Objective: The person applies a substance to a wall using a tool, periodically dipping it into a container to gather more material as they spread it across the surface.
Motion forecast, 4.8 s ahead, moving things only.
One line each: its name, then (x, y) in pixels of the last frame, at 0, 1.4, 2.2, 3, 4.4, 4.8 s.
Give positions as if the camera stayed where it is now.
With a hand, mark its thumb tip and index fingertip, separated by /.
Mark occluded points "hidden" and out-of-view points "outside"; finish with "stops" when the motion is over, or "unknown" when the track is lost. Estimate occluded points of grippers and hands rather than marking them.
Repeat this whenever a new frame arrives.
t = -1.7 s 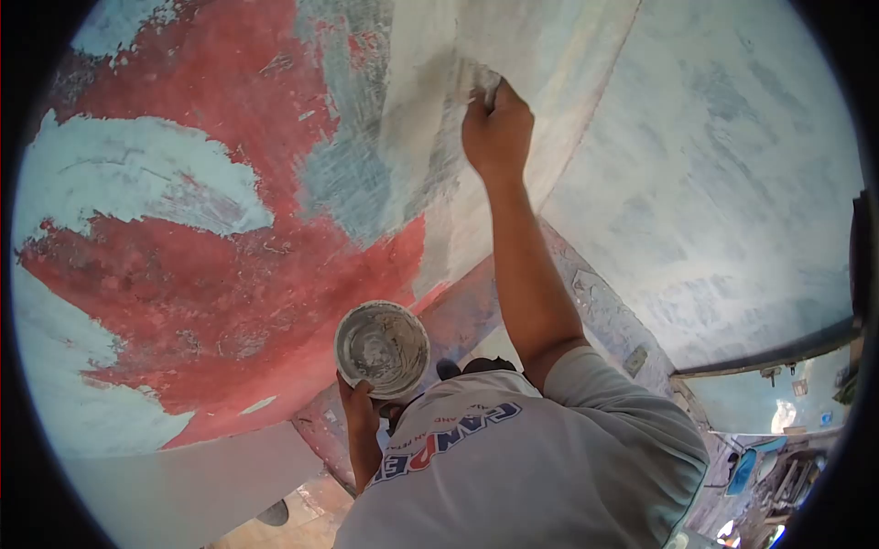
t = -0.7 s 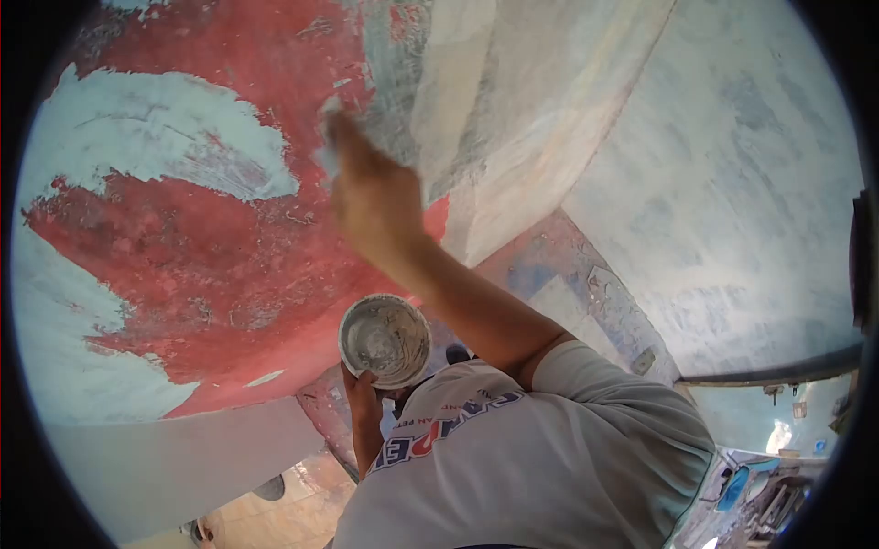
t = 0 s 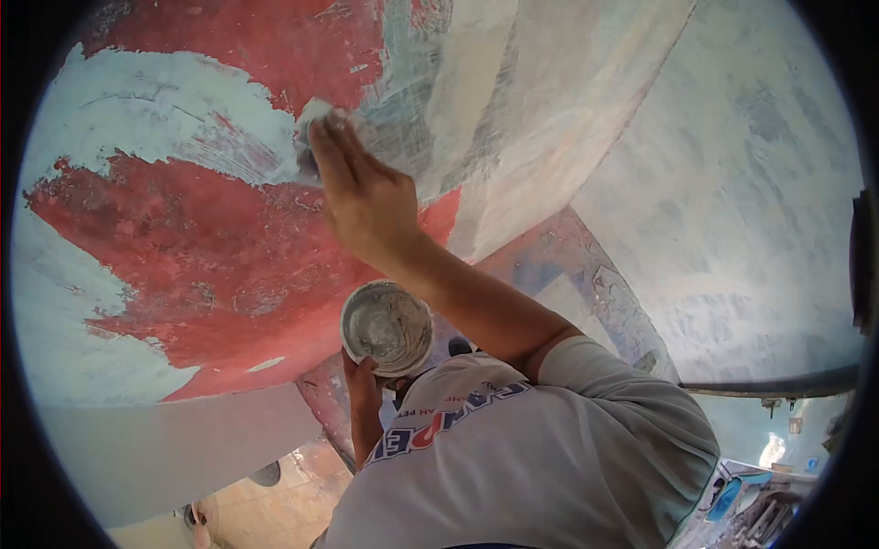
round plastic tub of putty: (386, 328) (396, 326) (390, 333) (400, 331) (393, 330) (400, 317)
small flat putty scraper: (319, 135) (535, 60) (551, 17) (503, 36) (390, 66) (500, 83)
right hand: (343, 165)/(326, 114) (511, 90)/(514, 63) (541, 41)/(544, 23) (502, 73)/(506, 37) (421, 90)/(418, 44) (494, 90)/(492, 78)

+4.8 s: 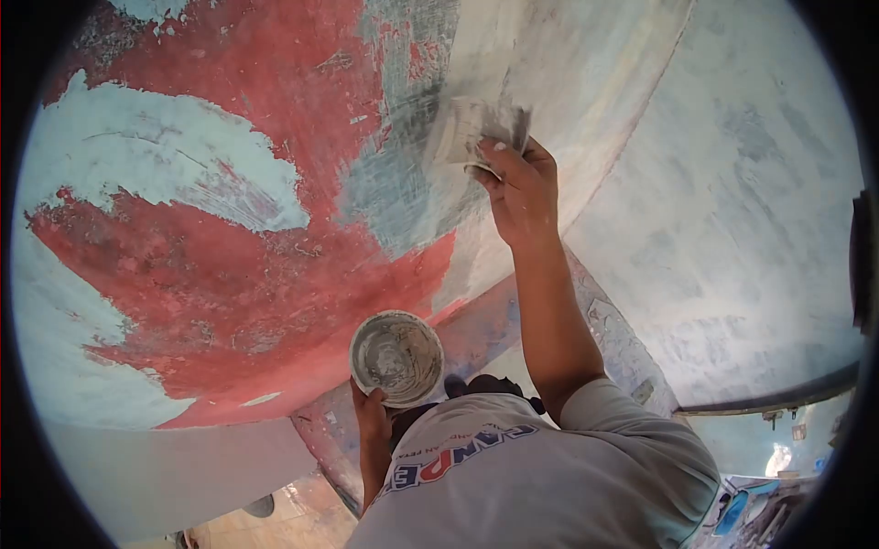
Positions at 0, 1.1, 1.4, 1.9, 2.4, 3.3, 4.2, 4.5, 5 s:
round plastic tub of putty: (397, 358) (391, 367) (390, 370) (380, 368) (390, 373) (409, 366) (401, 359) (415, 352) (420, 342)
small flat putty scraper: (494, 133) (360, 125) (516, 82) (519, 77) (572, 283) (570, 438) (572, 370) (564, 336) (564, 88)
left hand: (384, 397)/(366, 364) (378, 402)/(360, 370) (377, 406)/(359, 376) (369, 405)/(348, 373) (378, 407)/(361, 376) (385, 393)/(377, 362) (380, 390)/(368, 358) (394, 384)/(381, 351) (398, 379)/(383, 345)
right hand: (489, 140)/(487, 128) (395, 148)/(388, 90) (494, 101)/(488, 85) (484, 113)/(487, 62) (565, 286)/(565, 282) (569, 437)/(569, 442) (571, 372)/(573, 372) (564, 339)/(563, 340) (561, 106)/(563, 93)

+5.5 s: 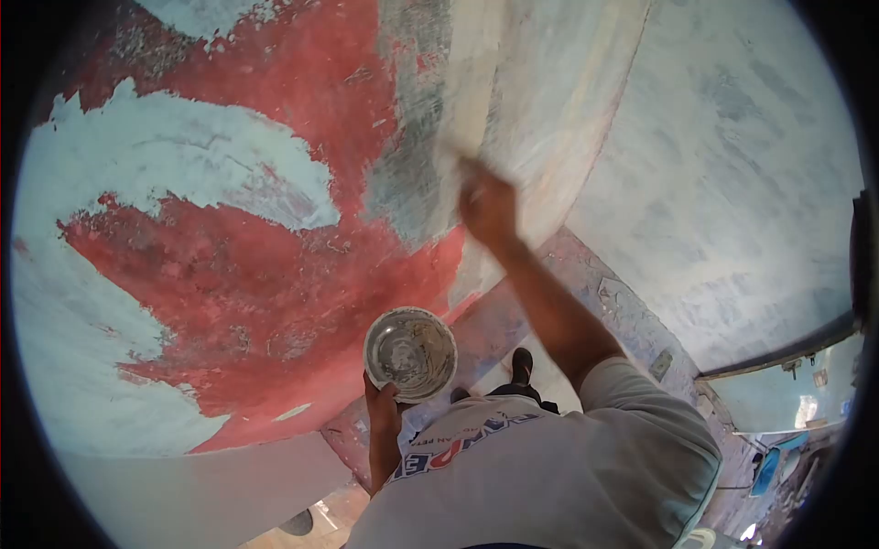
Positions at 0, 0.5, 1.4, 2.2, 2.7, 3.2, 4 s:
small flat putty scraper: (456, 158) (407, 252) (542, 53) (562, 58) (474, 231) (530, 98) (389, 179)
right hand: (464, 184)/(449, 155) (432, 256)/(413, 229) (543, 84)/(538, 48) (565, 64)/(558, 43) (481, 238)/(469, 218) (541, 115)/(532, 86) (410, 202)/(389, 175)

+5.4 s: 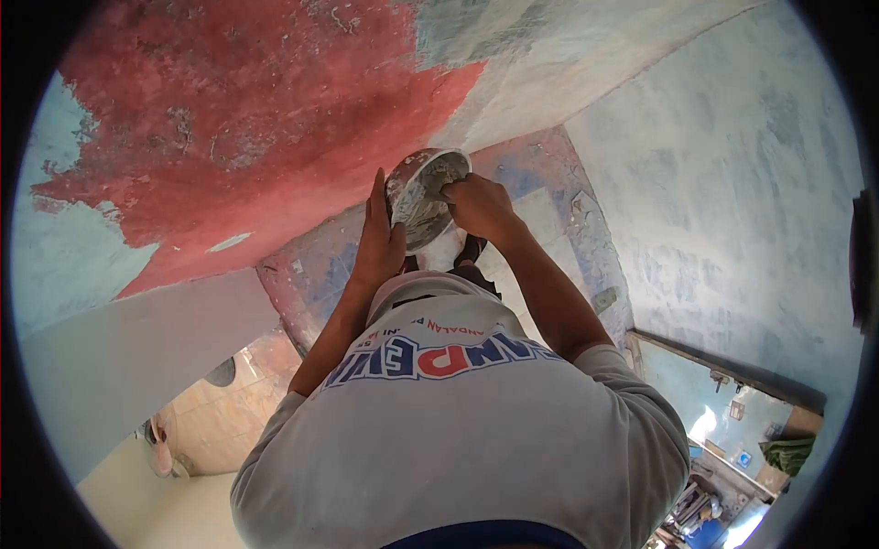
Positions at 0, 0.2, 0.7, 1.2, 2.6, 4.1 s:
round plastic tub of putty: (424, 196) (422, 201) (423, 207) (425, 207) (421, 164) (410, 166)
small flat putty scraper: (442, 189) (434, 200) (434, 202) (433, 205) outside outside
left hand: (394, 227)/(377, 172) (393, 228)/(375, 174) (391, 230)/(376, 177) (393, 227)/(379, 176) (389, 192)/(373, 148) (374, 195)/(363, 152)
right hand: (458, 204)/(452, 198) (455, 209)/(446, 204) (455, 212)/(447, 211) (452, 219)/(450, 214) outside outside

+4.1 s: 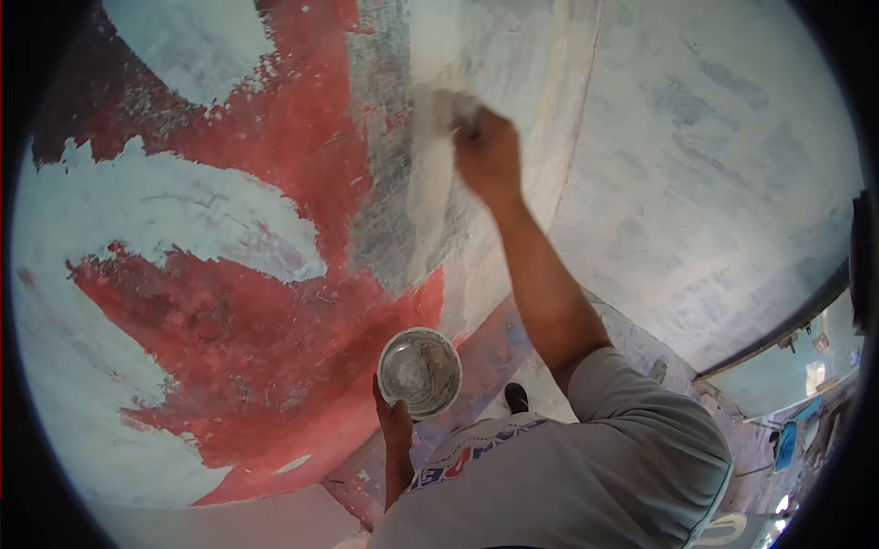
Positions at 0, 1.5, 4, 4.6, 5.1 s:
round plastic tub of putty: (419, 373) (410, 391) (404, 392) stops
small flat putty scraper: (459, 110) (374, 150) (500, 66) (481, 45) (407, 45)
left hand: (401, 403)/(380, 374) (392, 420)/(370, 391) (387, 422)/(365, 391) stops
right hand: (461, 127)/(463, 130) (395, 175)/(368, 136) (488, 74)/(488, 78) (476, 56)/(471, 46) (430, 63)/(395, 30)

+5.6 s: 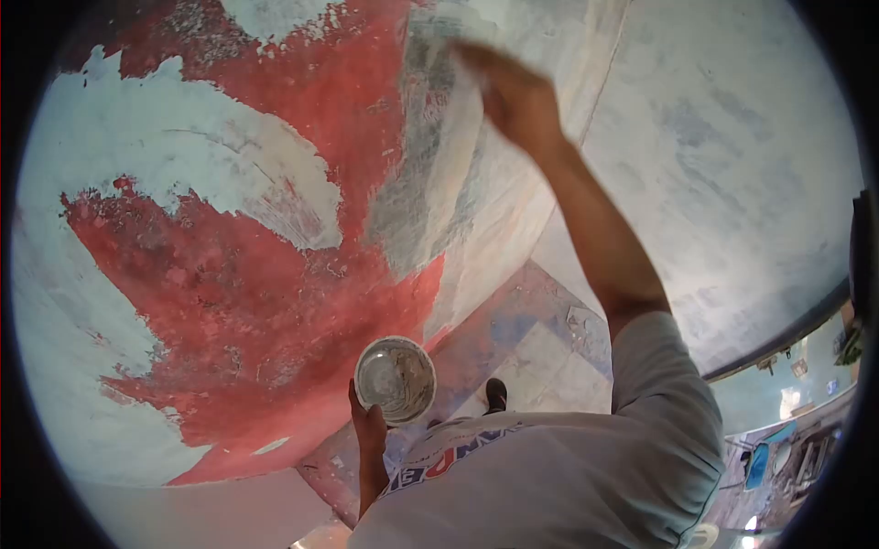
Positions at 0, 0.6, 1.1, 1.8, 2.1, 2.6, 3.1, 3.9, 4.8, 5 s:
round plastic tub of putty: (396, 380) (395, 375) (412, 362) (438, 343) (446, 336) (442, 333) (455, 332) (451, 334) (430, 353) (414, 354)
small flat putty scraper: (460, 62) (495, 62) (465, 140) (513, 73) (491, 87) (503, 69) (517, 48) (506, 41) outside (317, 49)
right hand: (490, 80)/(456, 52) (515, 81)/(492, 50) (487, 158)/(458, 133) (532, 90)/(513, 72) (498, 101)/(488, 83) (540, 63)/(523, 42) (533, 68)/(514, 49) (521, 55)/(505, 35) (507, 4)/(507, 5) (352, 75)/(346, 25)

